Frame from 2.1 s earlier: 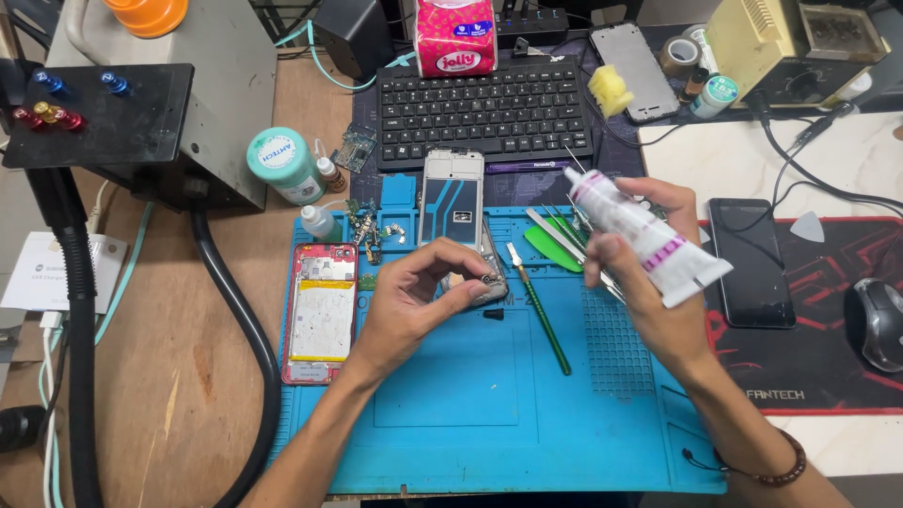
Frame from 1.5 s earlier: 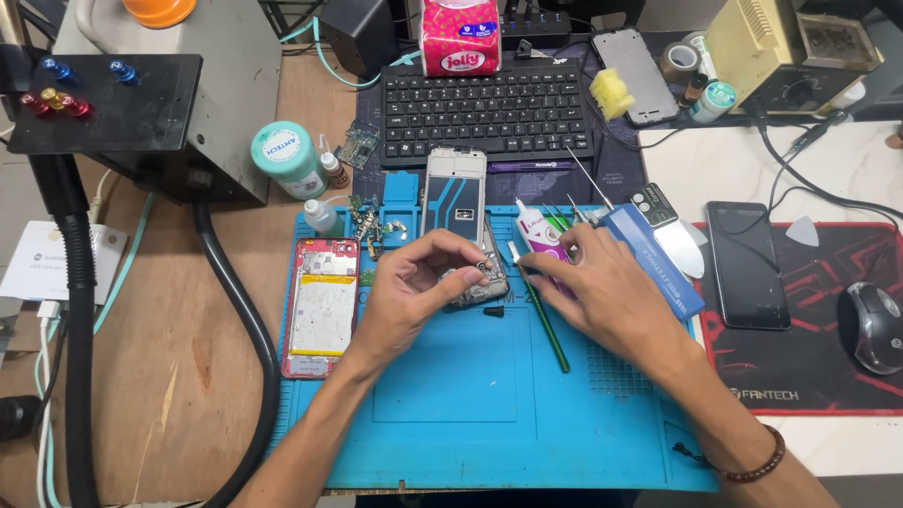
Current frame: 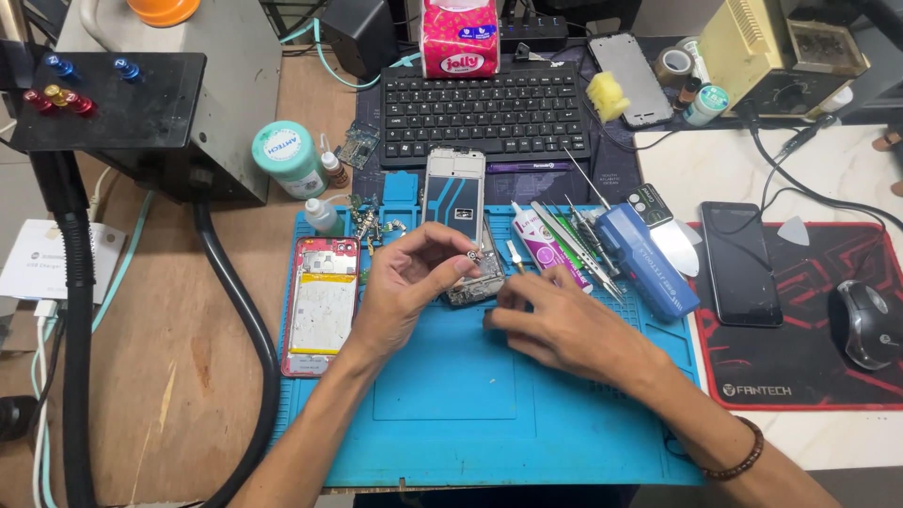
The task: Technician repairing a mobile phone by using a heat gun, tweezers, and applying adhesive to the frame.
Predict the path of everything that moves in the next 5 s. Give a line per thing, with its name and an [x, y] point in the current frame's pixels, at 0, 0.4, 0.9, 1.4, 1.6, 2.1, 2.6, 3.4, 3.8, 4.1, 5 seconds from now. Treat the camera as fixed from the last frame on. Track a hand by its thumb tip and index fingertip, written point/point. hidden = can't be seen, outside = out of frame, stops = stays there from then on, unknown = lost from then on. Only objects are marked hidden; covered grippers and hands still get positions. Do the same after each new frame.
white and purple glue tube: [546, 248] [538, 248] [499, 274] [514, 280] [525, 283] [533, 286] stops
small black glue cap: [490, 322] [502, 303] [521, 275] [546, 239] [547, 248] [551, 256] [548, 257] [548, 259] [544, 265] [550, 264] [550, 259]
tiny phone component: [474, 255] [487, 269] [500, 288] [535, 320] [544, 326] [550, 332] stops
left hand: [472, 261]/[473, 252] [482, 273]/[484, 262] [494, 290]/[496, 280] [531, 328]/[534, 311] [537, 334]/[541, 318] [544, 342]/[549, 325] [543, 342]/[548, 325] [544, 343]/[549, 326] [543, 345]/[547, 328] [545, 344]/[550, 330] [548, 347]/[554, 332]
right hand: [512, 330]/[490, 318] [529, 263]/[526, 225] [502, 290]/[503, 234] [555, 239]/[553, 200] [547, 252]/[544, 225] [556, 263]/[547, 237] [557, 265]/[548, 239] [559, 267]/[551, 242] [552, 274]/[541, 253] [561, 268]/[551, 246] [562, 265]/[552, 241]

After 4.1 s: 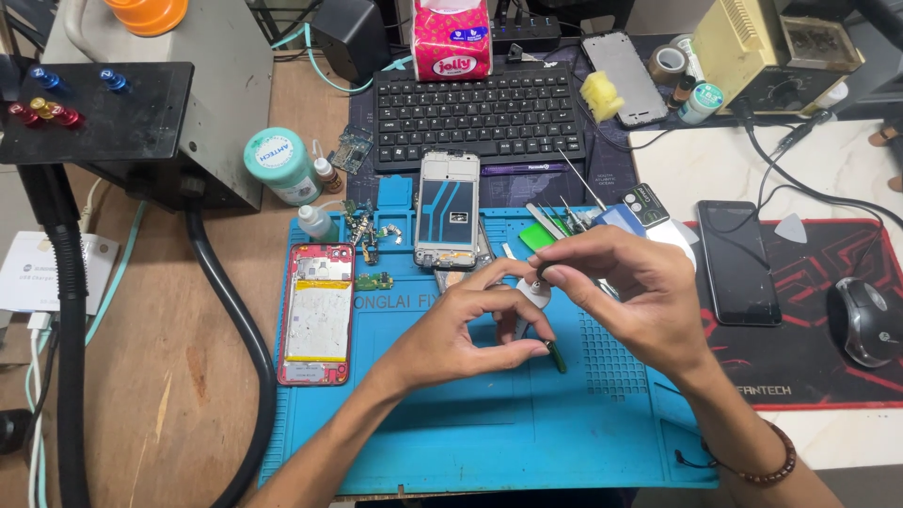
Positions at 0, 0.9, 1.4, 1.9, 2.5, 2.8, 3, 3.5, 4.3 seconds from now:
white and purple glue tube: [532, 296] [536, 296] [532, 296] [534, 298] [503, 293] [545, 268] [537, 272] [544, 254] [544, 254]
small black glue cap: [545, 272] [545, 268] [541, 279] [509, 259] [479, 242] [511, 201] stops
tiny phone component: [549, 343] [550, 345] [548, 345] [550, 347] [502, 286] [480, 267] [481, 267] [492, 269] [493, 274]
left hand: [541, 352]/[547, 337] [544, 355]/[551, 339] [542, 353]/[548, 337] [544, 355]/[551, 340] [497, 293]/[500, 284] [475, 275]/[479, 262] [478, 274]/[480, 262] [488, 273]/[490, 263] [489, 279]/[496, 269]
right hand: [557, 274]/[546, 252] [558, 272]/[547, 248] [554, 279]/[535, 267] [540, 288]/[530, 279] [504, 310]/[506, 231] [531, 278]/[553, 206] [544, 256]/[548, 215] [579, 264]/[577, 248] [564, 238]/[570, 233]

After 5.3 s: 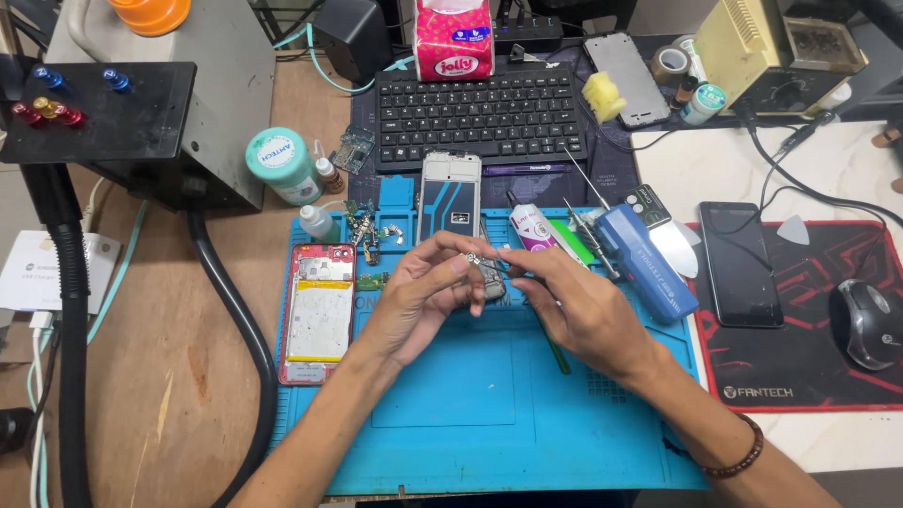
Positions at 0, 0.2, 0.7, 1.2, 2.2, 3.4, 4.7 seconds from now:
metal tweezers: [502, 270] [510, 273] [509, 271] [543, 281] [505, 279] [505, 282] [501, 286]
silver phone frame with blue stripes: [450, 205] [450, 205] [450, 205] [450, 205] [437, 184] [453, 201] [455, 200]
left hand: [468, 260]/[478, 252] [472, 263]/[482, 255] [473, 263]/[483, 247] [422, 226]/[418, 207] [462, 242]/[419, 190] [467, 260]/[420, 186] [476, 282]/[428, 193]
right hand: [511, 281]/[495, 252] [511, 283]/[497, 254] [517, 283]/[500, 258] [521, 270]/[503, 251] [518, 297]/[501, 278] [513, 297]/[501, 279] [508, 300]/[495, 284]

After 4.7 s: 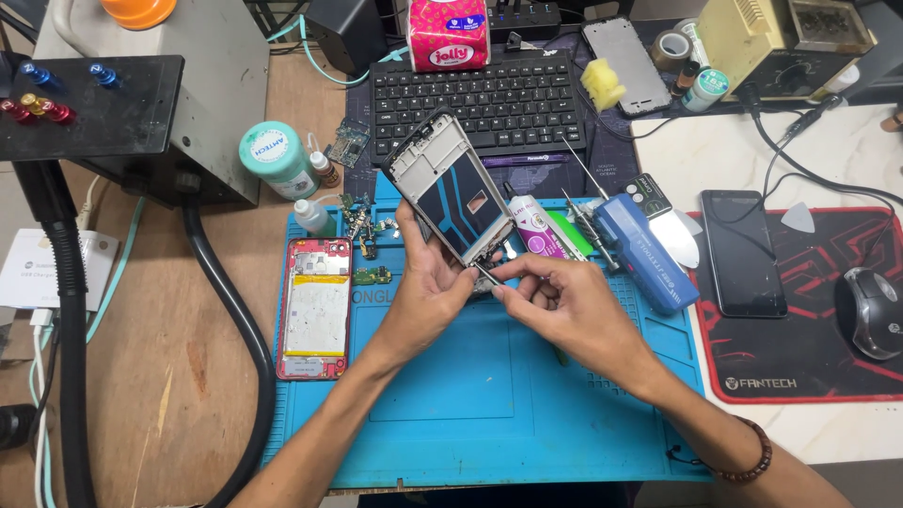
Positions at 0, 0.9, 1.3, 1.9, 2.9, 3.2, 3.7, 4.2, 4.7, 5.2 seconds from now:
metal tweezers: [497, 279] [569, 280] [552, 245] [569, 270] [567, 273] [564, 274] [561, 276] [567, 271] [565, 272] [659, 191]
left hand: [473, 275]/[422, 186] [472, 272]/[401, 184] [481, 275]/[409, 182] stops
right hand: [504, 293]/[491, 277] [554, 242]/[524, 226] [525, 260]/[517, 241] [511, 271]/[525, 260] [509, 273]/[520, 263] [506, 272]/[518, 265] [505, 270]/[514, 267] [508, 269]/[519, 263] [504, 268]/[515, 265] [606, 192]/[612, 180]

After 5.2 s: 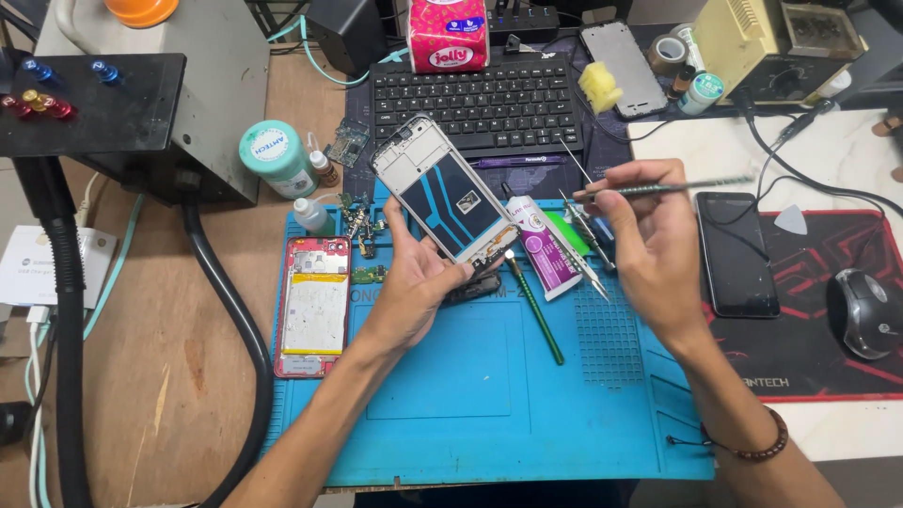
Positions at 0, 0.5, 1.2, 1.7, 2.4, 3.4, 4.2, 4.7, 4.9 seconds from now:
metal tweezers: [656, 188] [570, 208] hidden hidden [560, 254] stops
silver phone frame with blue stripes: [444, 196] [472, 198] [509, 197] [418, 174] [389, 176] [410, 173] [384, 172] [521, 223] [501, 338]
phone chassis with orange flex cable: [477, 284] [477, 284] [477, 284] [477, 284] [477, 284] [477, 284] [477, 284] [455, 242] [457, 237]
left hand: [472, 270]/[412, 182] [476, 260]/[448, 170] [490, 227]/[488, 186] [410, 192]/[404, 161] [383, 215]/[372, 162] [402, 213]/[394, 154] [373, 185]/[367, 158] [446, 194]/[451, 184] [425, 203]/[429, 178]
right hand: [604, 190]/[610, 177] [577, 237]/[570, 210] [542, 232]/[540, 200] [529, 249]/[517, 236] [488, 280]/[471, 266] [477, 274]/[481, 272] [485, 289]/[507, 294] [544, 222]/[527, 176] [513, 307]/[482, 292]

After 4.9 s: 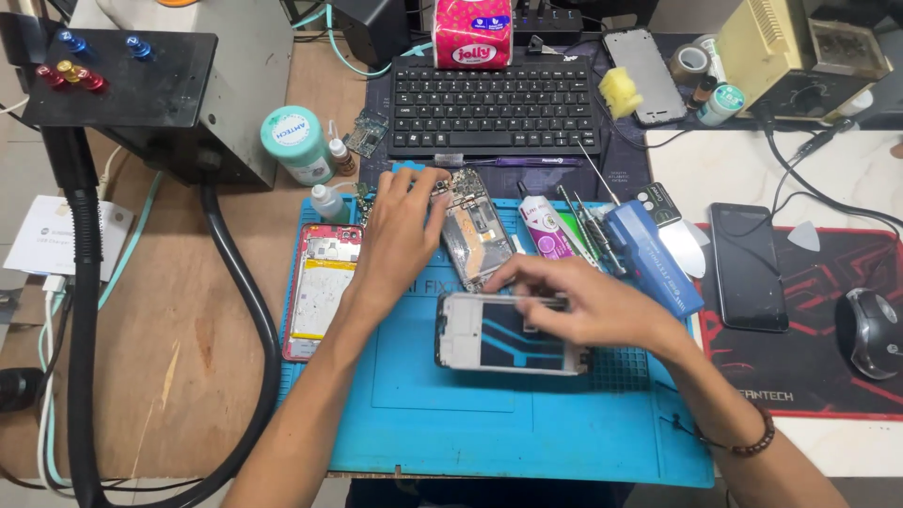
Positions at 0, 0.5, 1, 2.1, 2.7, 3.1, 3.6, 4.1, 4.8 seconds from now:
silver phone frame with blue stripes: [511, 334] [485, 273] [497, 235] [456, 307] stops
phone chassis with orange flex cable: [474, 233] [463, 199] [414, 182] [503, 265] [478, 241] [479, 226] [463, 225] [449, 237] [460, 231]
left hand: [443, 198]/[448, 174] [456, 202]/[455, 160] [370, 149]/[332, 98] [476, 207]/[468, 163] [451, 192]/[436, 147] [438, 183]/[415, 142] [406, 169]/[475, 160] [404, 184]/[511, 223] [409, 196]/[499, 229]
right hand: [525, 305]/[494, 289] [520, 281]/[502, 230] [519, 251]/[530, 202] [532, 241]/[526, 233] [553, 211]/[569, 221] [515, 259]/[496, 210] [518, 278]/[494, 220] [495, 275]/[497, 250] [479, 306]/[466, 298]

